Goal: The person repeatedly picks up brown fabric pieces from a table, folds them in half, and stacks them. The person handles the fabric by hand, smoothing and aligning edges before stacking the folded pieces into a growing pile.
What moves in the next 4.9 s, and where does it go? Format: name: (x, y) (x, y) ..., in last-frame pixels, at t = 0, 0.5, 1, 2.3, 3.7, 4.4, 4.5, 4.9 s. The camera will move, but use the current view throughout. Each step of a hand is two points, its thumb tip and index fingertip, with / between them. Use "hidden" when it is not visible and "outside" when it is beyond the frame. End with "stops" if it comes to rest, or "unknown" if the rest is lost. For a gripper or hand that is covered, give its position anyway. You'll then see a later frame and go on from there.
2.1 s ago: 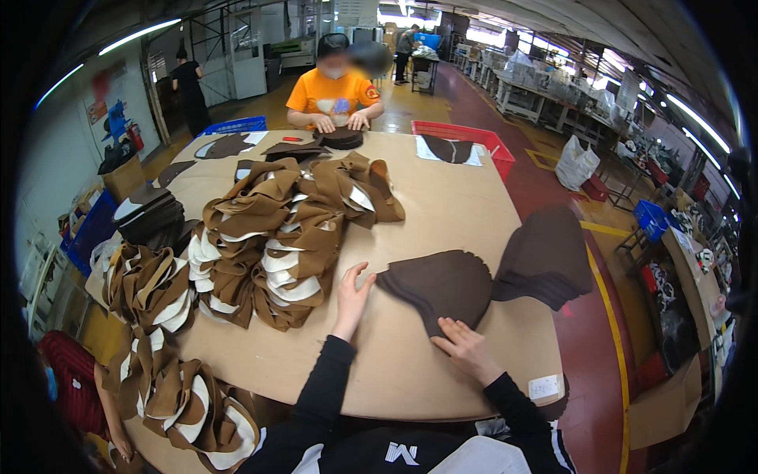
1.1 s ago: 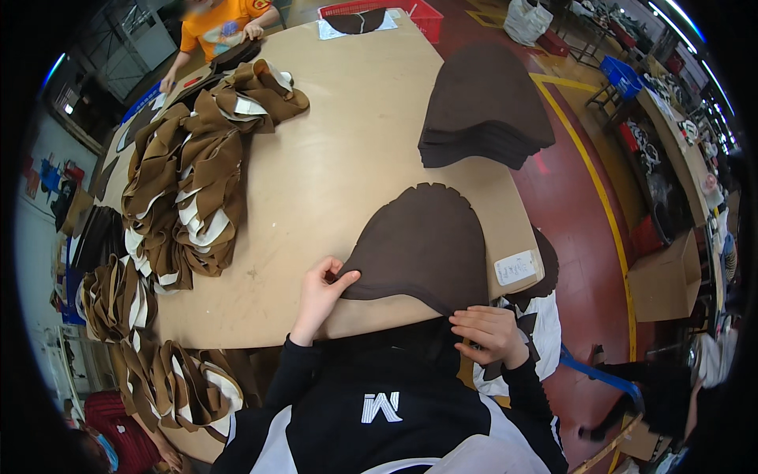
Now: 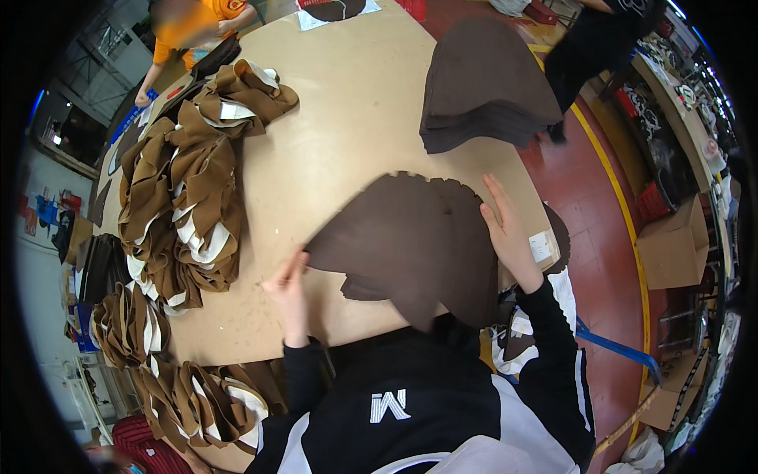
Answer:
dark brown fabric piece: (393, 243) (297, 225) stops
dark brown fabric piece: hidden (424, 244) (426, 242) (413, 237) (412, 239) (409, 246) stops
left hand: (300, 255)/(295, 243) (323, 268)/(305, 242) (363, 265)/(362, 247) (345, 274)/(340, 259) (347, 285)/(342, 271) (344, 286)/(339, 270) stops
right hand: (480, 207)/(481, 181) (419, 274)/(396, 254) (440, 261)/(417, 237) (407, 315)/(384, 261) (401, 294)/(372, 256) (412, 273)/(398, 216) (414, 308)/(394, 252) (414, 298)/(385, 252)

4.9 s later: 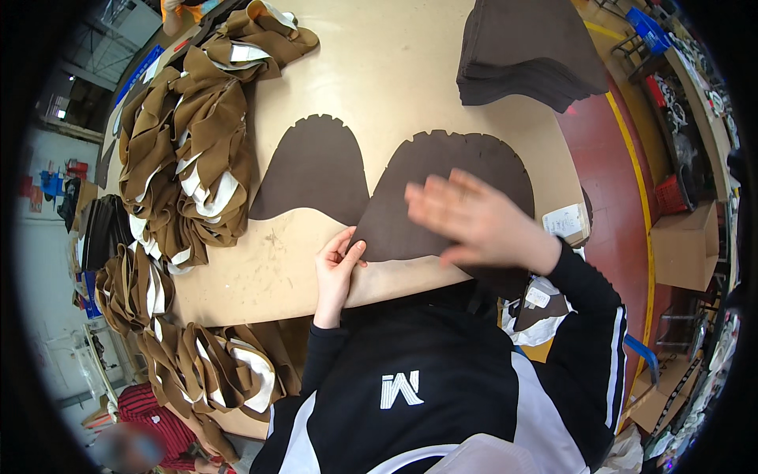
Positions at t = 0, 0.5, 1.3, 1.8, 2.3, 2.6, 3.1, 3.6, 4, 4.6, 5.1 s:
dark brown fabric piece: (435, 201) (436, 202) (437, 201) (438, 204) (440, 203) (322, 150) (313, 150) (313, 150) hidden hidden hidden
dark brown fabric piece: hidden hidden hidden hidden hidden (454, 203) (460, 206) (443, 206) (322, 151) (315, 153) hidden
dark brown fabric piece: hidden hidden hidden hidden hidden hidden hidden hidden (460, 200) (458, 202) (316, 153)
left hand: (360, 244)/(355, 225) (361, 246)/(358, 229) (364, 244)/(360, 225) (365, 243)/(362, 223) (372, 234)/(366, 215) (253, 183)/(244, 168) (395, 228)/(382, 203) (362, 219)/(359, 205) (258, 186)/(243, 172) (385, 213)/(377, 201) (266, 190)/(248, 170)
right hand: (442, 260)/(415, 207) (425, 309)/(389, 257) (412, 223)/(385, 193) (431, 178)/(411, 151) (461, 213)/(441, 175) (484, 229)/(470, 181) (478, 167)/(466, 135) (485, 202)/(473, 168) (449, 267)/(428, 237) (500, 144)/(491, 111) (453, 244)/(431, 221)

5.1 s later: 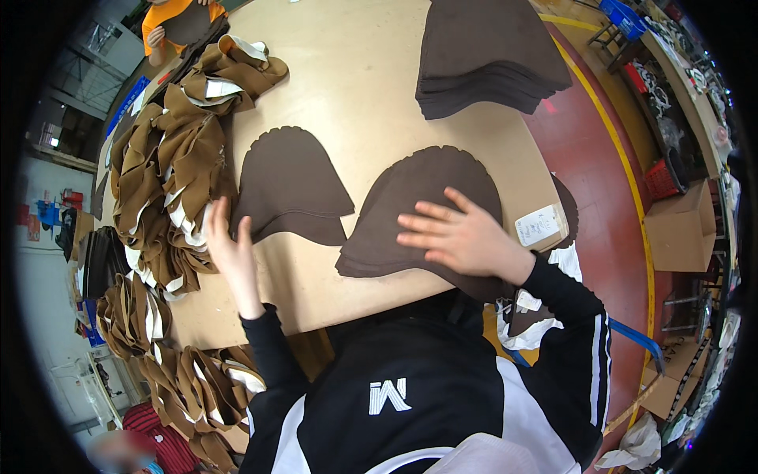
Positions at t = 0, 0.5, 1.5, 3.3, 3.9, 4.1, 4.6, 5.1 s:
dark brown fabric piece: (428, 214) (429, 217) (426, 214) (288, 185) hidden hidden hidden hidden
dark brown fabric piece: hidden hidden hidden (432, 211) (281, 189) (281, 189) hidden hidden
dark brown fabric piece: hidden hidden hidden hidden (426, 215) (426, 215) (320, 170) (282, 186)
left hand: (247, 216)/(229, 199) (371, 242)/(361, 232) (341, 221)/(339, 211) (357, 235)/(353, 211) (334, 235)/(314, 201) (378, 244)/(368, 214) (250, 207)/(242, 193) (377, 249)/(358, 226)
right hand: (427, 257)/(402, 236) (446, 205)/(425, 171) (483, 196)/(464, 168) (441, 282)/(414, 255) (433, 226)/(413, 201) (457, 173)/(441, 147) (445, 236)/(424, 206) (459, 188)/(441, 163)

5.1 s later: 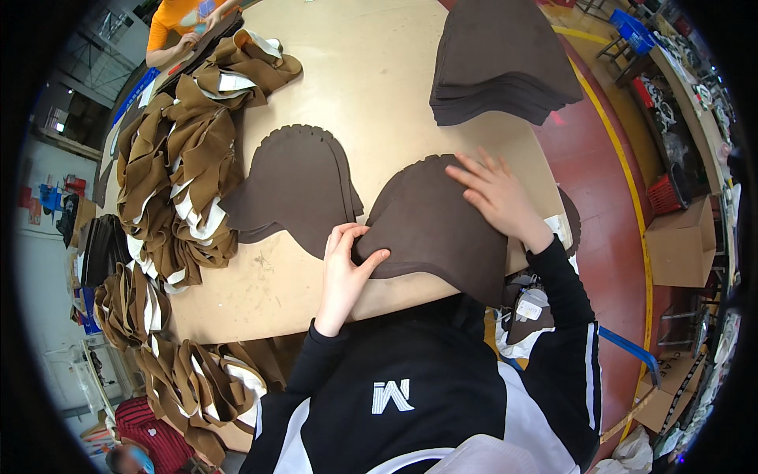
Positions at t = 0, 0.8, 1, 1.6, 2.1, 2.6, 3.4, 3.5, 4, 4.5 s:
dark brown fabric piece: (436, 222) (409, 218) (315, 188) (295, 187) (295, 187) (295, 187) hidden hidden hidden hidden
dark brown fabric piece: hidden hidden (438, 216) (433, 222) (434, 217) (434, 217) (296, 189) (296, 189) (296, 189) hidden
dark brown fabric piece: hidden hidden hidden hidden hidden hidden (435, 218) (432, 219) (419, 217) (287, 186)
left hand: (382, 253)/(364, 229) (320, 221)/(313, 224) (250, 204)/(242, 200) (364, 240)/(358, 220) (361, 241)/(356, 224) (361, 243)/(358, 225) (324, 233)/(309, 211) (376, 253)/(357, 230) (341, 229)/(337, 232) (254, 223)/(245, 211)
right hand: (466, 195)/(449, 170) (448, 248)/(432, 211) (419, 285)/(396, 262) (460, 192)/(465, 152) (424, 293)/(397, 265) (412, 258)/(389, 226) (432, 276)/(409, 254) (446, 244)/(424, 224) (458, 243)/(440, 214) (434, 278)/(411, 253)

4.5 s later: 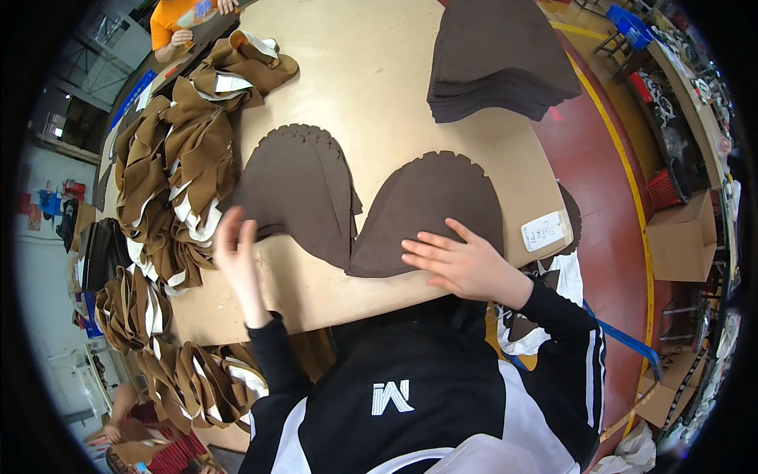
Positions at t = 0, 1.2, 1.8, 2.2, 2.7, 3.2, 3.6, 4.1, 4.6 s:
dark brown fabric piece: hidden (434, 219) (288, 172) (288, 172) hidden hidden hidden hidden hidden
dark brown fabric piece: hidden hidden (433, 218) (426, 219) (286, 174) (286, 174) hidden hidden hidden
dark brown fabric piece: hidden hidden hidden hidden (433, 218) (388, 202) (292, 170) hidden hidden
dark brown fabric piece: hidden hidden hidden hidden hidden hidden (432, 221) (322, 179) (288, 180)
left hand: (254, 224)/(244, 211) (381, 254)/(365, 231) (258, 214)/(238, 202) (363, 240)/(353, 227) (292, 224)/(278, 210) (314, 210)/(308, 198) (331, 232)/(314, 209) (261, 204)/(250, 192) (384, 247)/(367, 224)
right hand: (434, 276)/(411, 251) (454, 178)/(437, 154) (443, 225)/(422, 205) (448, 210)/(428, 180) (445, 196)/(426, 173) (431, 269)/(405, 241) (450, 174)/(435, 151) (434, 271)/(411, 249) (461, 172)/(446, 147)

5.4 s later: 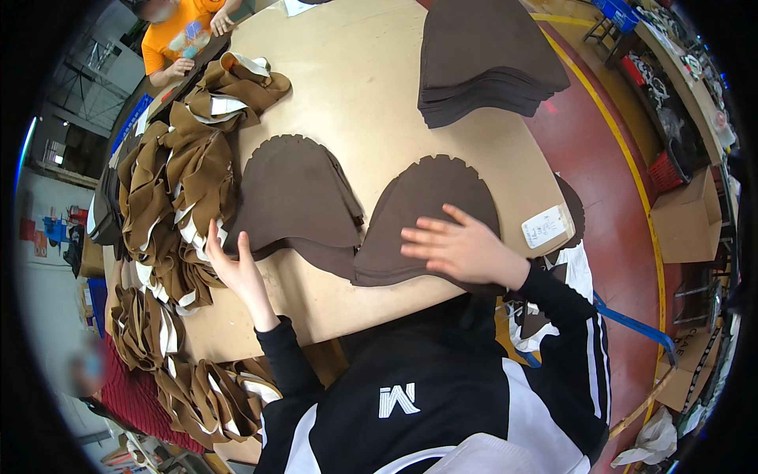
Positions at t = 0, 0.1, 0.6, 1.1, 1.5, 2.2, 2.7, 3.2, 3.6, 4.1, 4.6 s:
dark brown fabric piece: (431, 219) (431, 219) (435, 223) (292, 193) (292, 193) hidden hidden hidden hidden hidden hidden
dark brown fabric piece: hidden hidden hidden (431, 219) (434, 221) (286, 202) (286, 202) (286, 202) (286, 202) hidden hidden
dark brown fabric piece: hidden hidden hidden hidden hidden (433, 219) (433, 219) (434, 218) (424, 218) (290, 200) (290, 200)
left hand: (245, 233)/(226, 220) (283, 239)/(263, 224) (384, 257)/(368, 241) (256, 237)/(228, 224) (390, 260)/(369, 245) (249, 227)/(237, 220) (390, 252)/(381, 229) (391, 254)/(376, 231) (348, 238)/(349, 222) (364, 247)/(350, 223) (377, 244)/(373, 219)
right hand: (431, 261)/(408, 243) (435, 227)/(415, 207) (465, 217)/(452, 189) (430, 258)/(406, 239) (468, 174)/(450, 149) (427, 266)/(403, 250) (460, 208)/(443, 182) (441, 258)/(418, 236) (487, 177)/(478, 149) (437, 216)/(418, 197) (485, 203)/(472, 175)

